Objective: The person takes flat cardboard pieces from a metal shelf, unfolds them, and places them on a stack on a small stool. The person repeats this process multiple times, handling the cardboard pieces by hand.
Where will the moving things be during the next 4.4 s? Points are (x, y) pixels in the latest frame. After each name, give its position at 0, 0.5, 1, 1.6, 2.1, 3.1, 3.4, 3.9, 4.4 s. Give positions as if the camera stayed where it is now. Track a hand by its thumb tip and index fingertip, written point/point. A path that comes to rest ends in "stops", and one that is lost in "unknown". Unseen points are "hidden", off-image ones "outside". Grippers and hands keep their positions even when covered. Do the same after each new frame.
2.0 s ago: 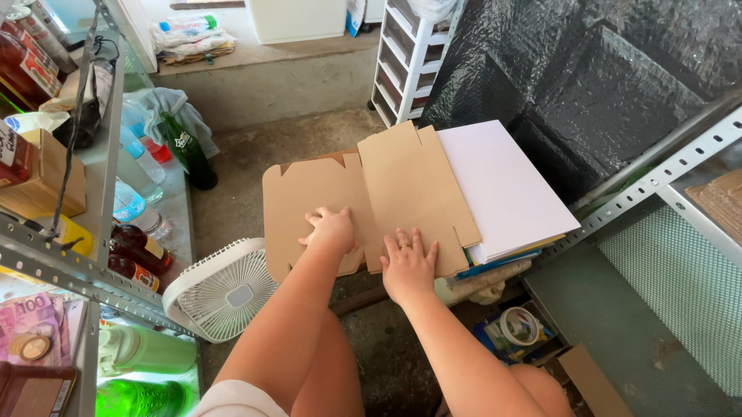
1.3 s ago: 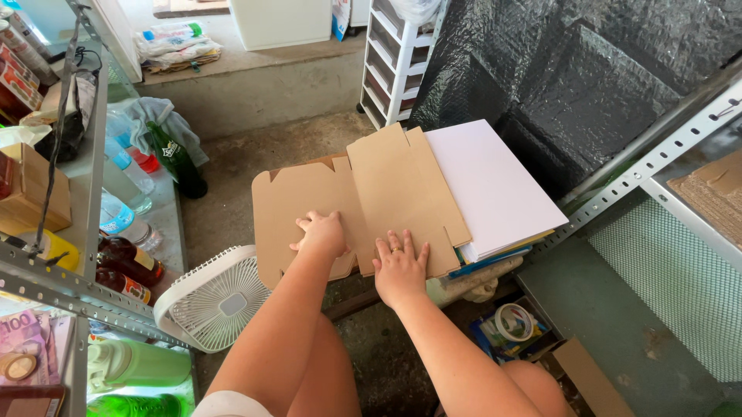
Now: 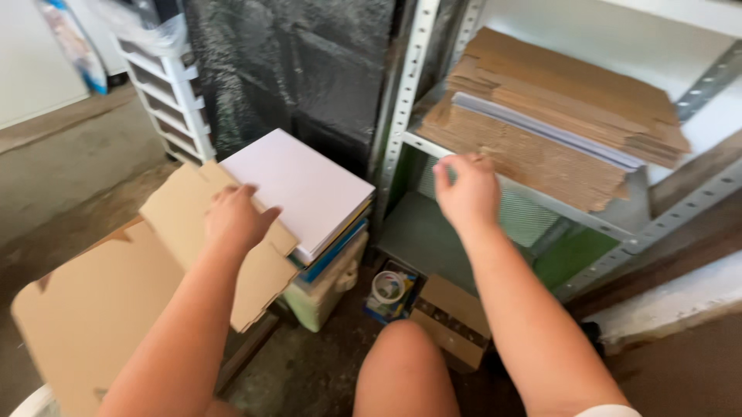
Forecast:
brown cardboard box blank: (574, 87) (574, 87) (577, 73) (569, 82) (562, 94) (391, 188) (233, 232) (128, 273) (141, 280)
left hand: (278, 216)/(255, 196) (496, 119)/(495, 93) (516, 119)/(503, 95) (538, 104)/(526, 115) (522, 119)/(515, 123) (272, 234)/(287, 223) (84, 286)/(93, 283) outside (22, 335)/(14, 342)
right hand: (441, 177)/(443, 172) (566, 114)/(571, 92) (581, 106)/(573, 107) (575, 121)/(565, 121) (564, 135)/(558, 125) (500, 94)/(488, 95) (354, 146)/(347, 140) (256, 201)/(254, 196) (243, 214)/(239, 204)

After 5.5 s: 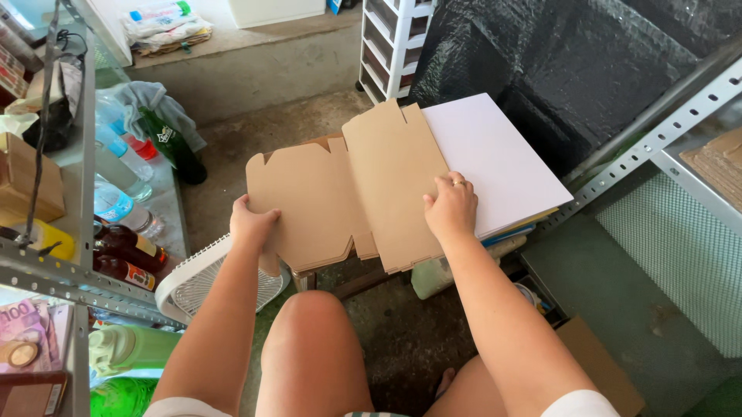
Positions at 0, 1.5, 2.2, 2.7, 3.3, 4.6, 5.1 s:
brown cardboard box blank: (357, 195) (450, 202) stops
brown cardboard box blank: outside outside outside outside outside (549, 144) (405, 153)
left hand: (284, 215)/(246, 199) outside outside outside outside (612, 166)/(540, 148) (389, 167)/(401, 132)
right hand: (427, 202)/(437, 183) outside outside outside outside (548, 169)/(520, 187) (420, 180)/(414, 148)

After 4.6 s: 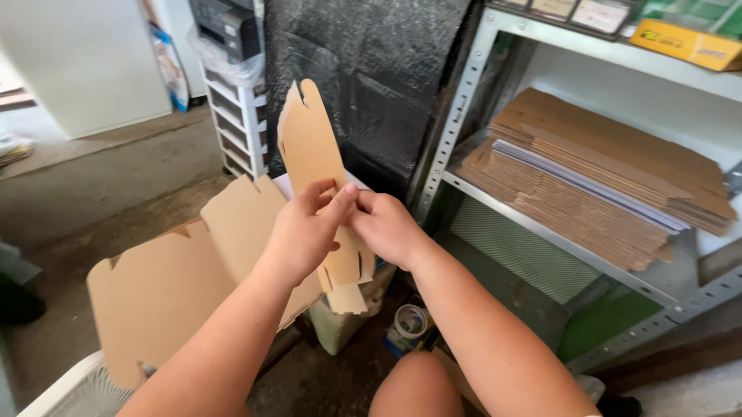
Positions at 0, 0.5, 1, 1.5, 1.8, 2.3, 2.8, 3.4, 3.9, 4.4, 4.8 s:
brown cardboard box blank: (322, 185) (216, 219) (173, 257) (196, 271) (201, 270) (202, 271) (203, 272) (204, 269) (278, 256) stops
left hand: (361, 190)/(334, 190) (214, 232)/(223, 202) (64, 299)/(55, 273) (112, 326)/(89, 316) (131, 326)/(92, 326) (138, 330)/(94, 330) (139, 333)/(90, 330) (187, 327)/(147, 326) (190, 329)/(139, 327) (299, 224)/(287, 214) (532, 167)/(528, 164)
right hand: (334, 202)/(330, 221) (245, 235)/(241, 212) (282, 227)/(277, 201) (294, 244)/(291, 226) (295, 248)/(299, 233) (298, 255)/(303, 238) (300, 256)/(306, 238) (299, 259)/(305, 238) (327, 255)/(325, 236) (588, 171)/(586, 159) (601, 167)/(600, 159)

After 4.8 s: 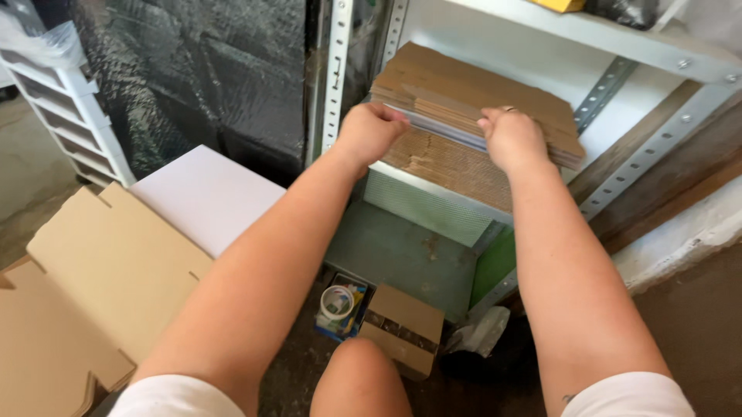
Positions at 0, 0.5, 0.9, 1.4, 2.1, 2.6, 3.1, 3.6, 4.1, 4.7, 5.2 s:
brown cardboard box blank: (478, 95) (481, 93) (474, 97) (474, 100) (479, 97) (480, 107) (464, 111) (395, 136) (215, 224) (50, 323) (74, 324)
left hand: (414, 128)/(411, 124) (460, 104)/(450, 118) (457, 111)/(465, 125) (458, 125)/(462, 135) (435, 101)/(466, 128) (471, 135)/(457, 133) (450, 146)/(444, 140) (368, 190)/(375, 182) outside outside outside
right hand: (477, 119)/(476, 111) (491, 112)/(487, 114) (495, 115)/(493, 122) (497, 134)/(496, 125) (489, 142)/(489, 143) (492, 144)/(496, 120) (486, 137)/(483, 134) (449, 103)/(445, 106) (328, 104)/(318, 101) (165, 238)/(154, 219) (178, 246)/(169, 236)

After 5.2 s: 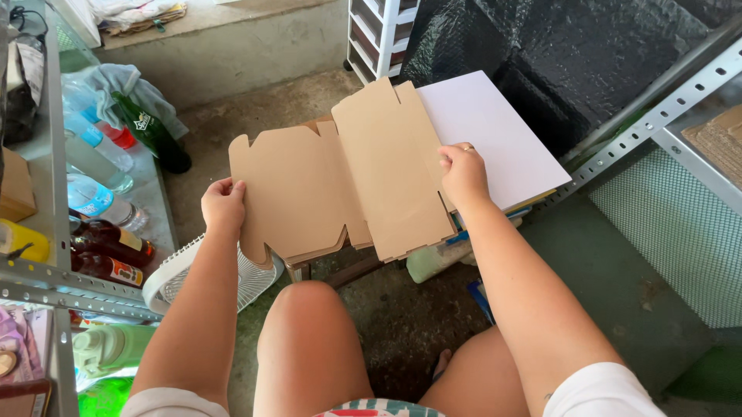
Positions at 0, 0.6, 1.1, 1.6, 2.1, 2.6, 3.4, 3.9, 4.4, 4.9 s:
brown cardboard box blank: (345, 185) (347, 183) (346, 183) (340, 186) (379, 200) (374, 200) (436, 141) (497, 128) (479, 141) (482, 135)
left hand: (247, 179)/(238, 178) (280, 196)/(235, 183) (283, 200)/(243, 197) (253, 163)/(255, 172) (375, 234)/(359, 198) (339, 198)/(311, 194) (404, 139)/(387, 138) (484, 121)/(448, 112) (461, 147)/(423, 120) (485, 182)/(476, 157)
right hand: (439, 163)/(436, 151) (424, 184)/(440, 163) (424, 184)/(440, 164) (420, 188)/(434, 168) (458, 197)/(415, 203) (406, 244)/(410, 216) (506, 211)/(519, 184) (543, 176)/(577, 157) (529, 192)/(563, 167) (484, 196)/(483, 190)

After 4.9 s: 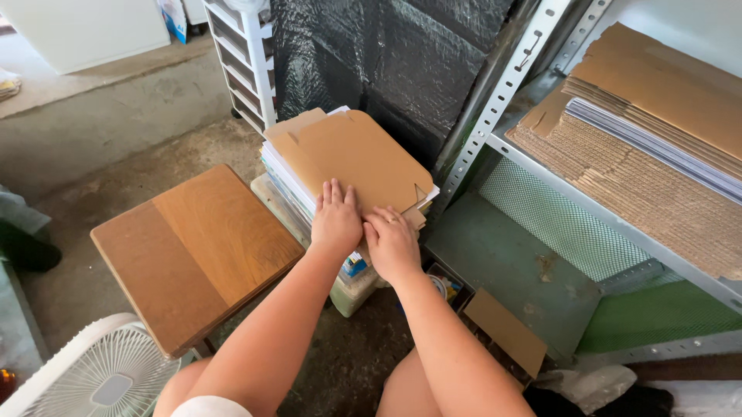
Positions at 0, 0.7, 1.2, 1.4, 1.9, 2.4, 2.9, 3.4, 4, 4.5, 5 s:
brown cardboard box blank: (667, 87) (667, 87) (667, 87) (667, 87) (667, 87) (667, 87) (667, 87) (667, 87) (667, 87) (667, 87) outside
left hand: (364, 213)/(352, 190) (359, 217)/(351, 192) (375, 229)/(351, 192) (373, 229)/(351, 191) (372, 229)/(351, 191) (372, 227)/(351, 190) (372, 227)/(351, 190) (370, 227)/(350, 190) (373, 206)/(368, 192) (603, 139)/(641, 106) (655, 126)/(601, 143)
right hand: (363, 228)/(364, 221) (383, 250)/(385, 226) (373, 247)/(368, 234) (377, 251)/(369, 239) (376, 253)/(369, 234) (376, 253)/(367, 231) (375, 251)/(367, 229) (373, 252)/(366, 230) (503, 205)/(496, 197) outside outside

